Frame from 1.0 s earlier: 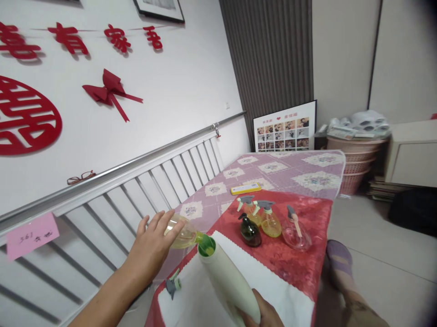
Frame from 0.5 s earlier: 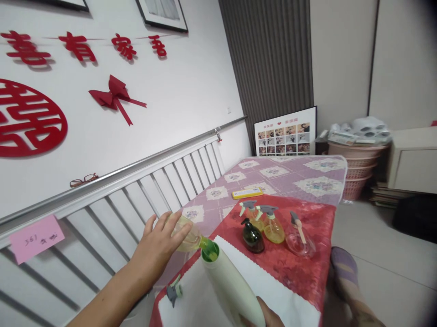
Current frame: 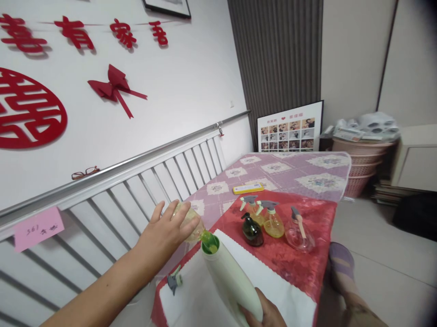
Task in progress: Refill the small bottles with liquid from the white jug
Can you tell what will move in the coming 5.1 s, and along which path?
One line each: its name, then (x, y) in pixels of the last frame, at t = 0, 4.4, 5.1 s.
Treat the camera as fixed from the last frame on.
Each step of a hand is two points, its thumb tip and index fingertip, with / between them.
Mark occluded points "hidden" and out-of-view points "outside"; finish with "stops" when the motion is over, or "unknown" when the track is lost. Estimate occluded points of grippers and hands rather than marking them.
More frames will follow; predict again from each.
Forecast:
small translucent yellow bottle: (190, 224) (178, 295) (182, 296)
grey and pale green spray head: (175, 282) (161, 274) (151, 237)
left hand: (177, 226)/(196, 218) (184, 302)/(164, 294) (186, 306)/(169, 290)

